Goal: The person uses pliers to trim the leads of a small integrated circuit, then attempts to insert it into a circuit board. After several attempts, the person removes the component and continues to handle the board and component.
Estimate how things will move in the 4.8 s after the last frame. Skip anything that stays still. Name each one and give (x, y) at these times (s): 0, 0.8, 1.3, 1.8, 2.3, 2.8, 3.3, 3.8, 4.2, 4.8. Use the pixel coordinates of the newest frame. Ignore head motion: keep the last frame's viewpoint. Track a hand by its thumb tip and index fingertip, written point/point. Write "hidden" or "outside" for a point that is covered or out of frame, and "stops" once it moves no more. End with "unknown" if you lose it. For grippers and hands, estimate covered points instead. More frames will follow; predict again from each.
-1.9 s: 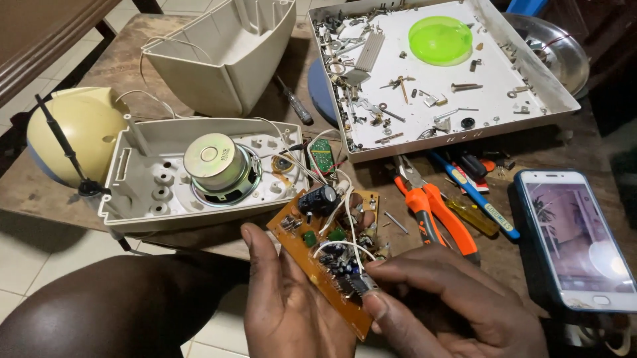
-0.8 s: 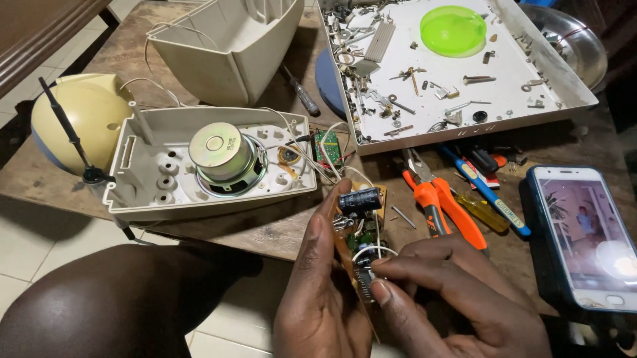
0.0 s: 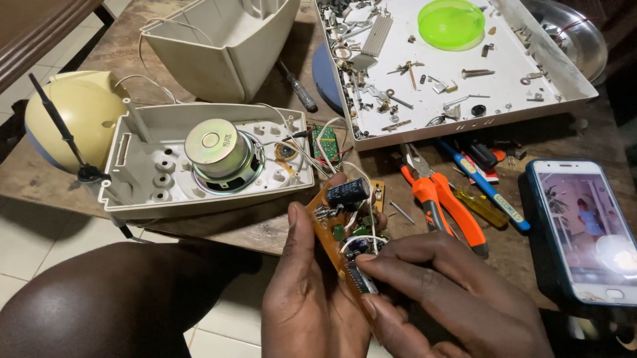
orange circuit board: (348, 244) (353, 245) (352, 248) (353, 249) (353, 251) (354, 249) (355, 253) stops
black integrated circuit with metal tab: (362, 277) (362, 274) (361, 277) (359, 278) (359, 281) (358, 278) (378, 268) (381, 272) (366, 280) (358, 280)
left hand: (293, 209)/(341, 181) (301, 211)/(344, 182) (305, 207)/(349, 178) (306, 185)/(351, 155) (302, 169)/(351, 142) (305, 192)/(349, 162) (307, 194)/(349, 166) (304, 168)/(354, 141) (315, 189)/(358, 162) (319, 175)/(365, 148)
right hand: (377, 295)/(358, 258) (367, 291)/(363, 252) (364, 298)/(357, 258) (366, 294)/(368, 259) (364, 296)/(364, 258) (356, 308)/(354, 271) (388, 292)/(385, 255) (400, 292)/(396, 255) (376, 300)/(373, 261) (363, 295)/(361, 257)

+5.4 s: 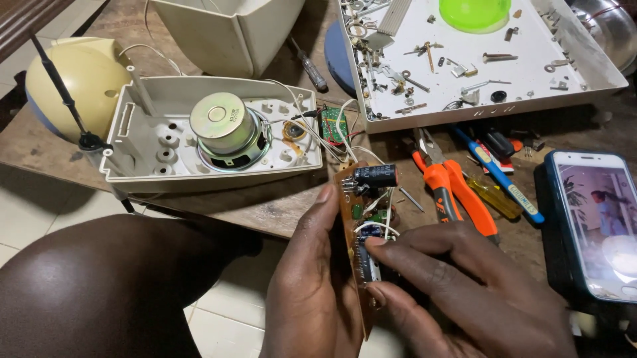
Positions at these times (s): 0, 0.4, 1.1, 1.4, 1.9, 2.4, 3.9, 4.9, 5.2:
orange circuit board: (363, 234) (365, 232) (357, 231) (362, 219) (360, 222) (365, 222) (364, 222) (365, 226) (371, 227)
black integrated circuit with metal tab: (368, 262) (369, 261) (362, 260) (369, 264) (365, 250) (365, 240) (356, 233) (355, 239) (361, 239)
left hand: (337, 167)/(384, 142) (328, 187)/(373, 161) (323, 186)/(371, 155) (338, 206)/(394, 170) (395, 260)/(398, 185) (389, 265)/(383, 175) (425, 201)/(391, 89) (427, 218)/(392, 100) (441, 205)/(400, 81)
right hand: (370, 274)/(369, 235) (369, 276)/(368, 237) (361, 275)/(362, 235) (371, 274)/(362, 233) (404, 274)/(367, 228) (430, 258)/(420, 216) outside (636, 168)/outside (620, 156)/outside

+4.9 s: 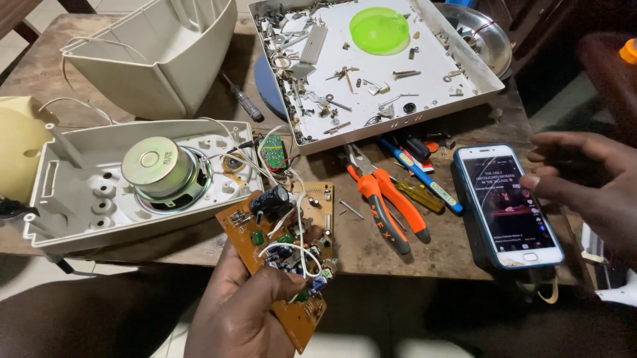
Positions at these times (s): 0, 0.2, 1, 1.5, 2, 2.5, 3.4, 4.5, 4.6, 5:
orange circuit board: (284, 251) (286, 251) (289, 252) (293, 252) (293, 252) (286, 254) (295, 243) (307, 246) stops
black integrated circuit with metal tab: (276, 264) (278, 263) (280, 264) (286, 265) (285, 265) (279, 267) (302, 265) stops
left hand: (329, 235)/(297, 134) (334, 223)/(299, 118) (336, 228)/(298, 122) (341, 228)/(302, 122) (341, 234)/(300, 128) (333, 227)/(290, 118) (325, 277)/(284, 187) (275, 241)/(286, 184) stops
right hand: (517, 157)/(527, 122) (499, 150)/(508, 112) (504, 175)/(507, 137) (491, 173)/(489, 129) (482, 183)/(477, 135) (493, 204)/(482, 161) (328, 282)/(302, 248) (309, 284)/(300, 235) stops

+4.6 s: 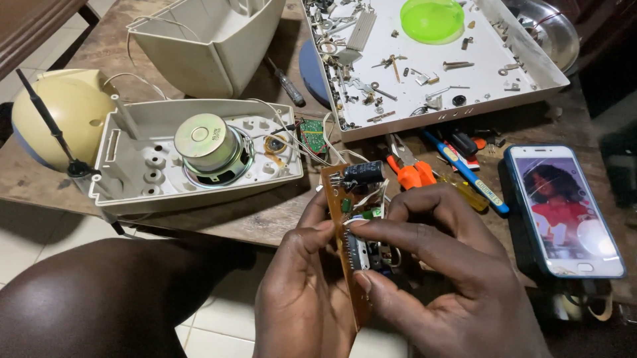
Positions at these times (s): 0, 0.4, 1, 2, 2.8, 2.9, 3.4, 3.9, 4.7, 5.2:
orange circuit board: (354, 235) (353, 237) (364, 237) (388, 229) (391, 230) (390, 230) (391, 229) (380, 230) (377, 235) (357, 231)
black integrated circuit with metal tab: (358, 253) (356, 254) (377, 250) (403, 234) (416, 234) (413, 231) (408, 234) (386, 234) (406, 232) (444, 216)
left hand: (326, 228)/(336, 174) (326, 227)/(336, 177) (359, 228)/(343, 171) (369, 239)/(370, 179) (386, 252)/(374, 189) (384, 249)/(375, 189) (369, 235)/(381, 189) (371, 249)/(377, 188) (359, 251)/(376, 186) (324, 228)/(350, 171)
right hand: (361, 273)/(356, 223) (359, 274)/(357, 223) (379, 278)/(371, 217) (403, 260)/(399, 197) (416, 267)/(412, 207) (414, 267)/(414, 205) (406, 273)/(402, 206) (403, 279)/(394, 205) (404, 259)/(403, 208) (440, 248)/(451, 199)

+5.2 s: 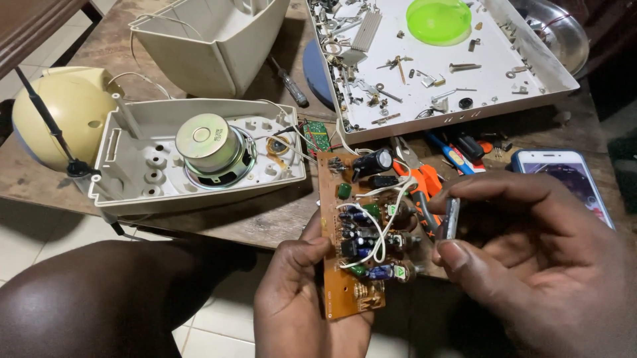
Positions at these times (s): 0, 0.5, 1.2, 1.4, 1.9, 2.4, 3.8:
orange circuit board: (360, 234) (362, 234) (368, 236) (366, 235) (367, 236) (365, 236) (331, 225)
black integrated circuit with metal tab: (450, 220) (438, 220) (444, 205) (453, 202) (446, 201) (437, 203) (399, 232)
left hand: (327, 230)/(354, 173) (336, 234)/(353, 177) (344, 248)/(352, 188) (341, 245)/(350, 185) (341, 240)/(350, 181) (343, 230)/(353, 168) (334, 212)/(330, 161)
right hand: (446, 253)/(458, 203) (435, 257)/(446, 203) (439, 248)/(452, 197) (439, 243)/(449, 195) (436, 235)/(446, 194) (432, 224)/(439, 190) (417, 230)/(418, 206)

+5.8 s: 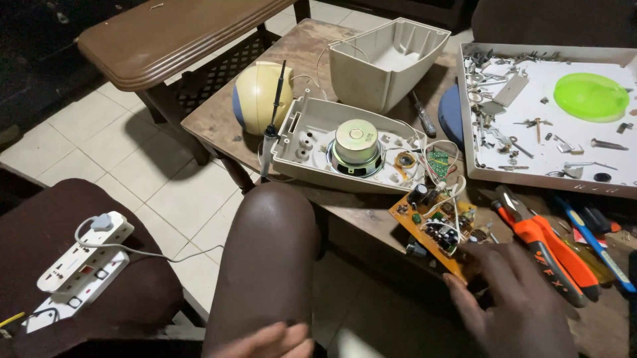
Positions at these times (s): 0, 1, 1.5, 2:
right hand: (451, 279)/(461, 246) (470, 273)/(502, 237) (488, 261)/(515, 232) (484, 260)/(495, 248)

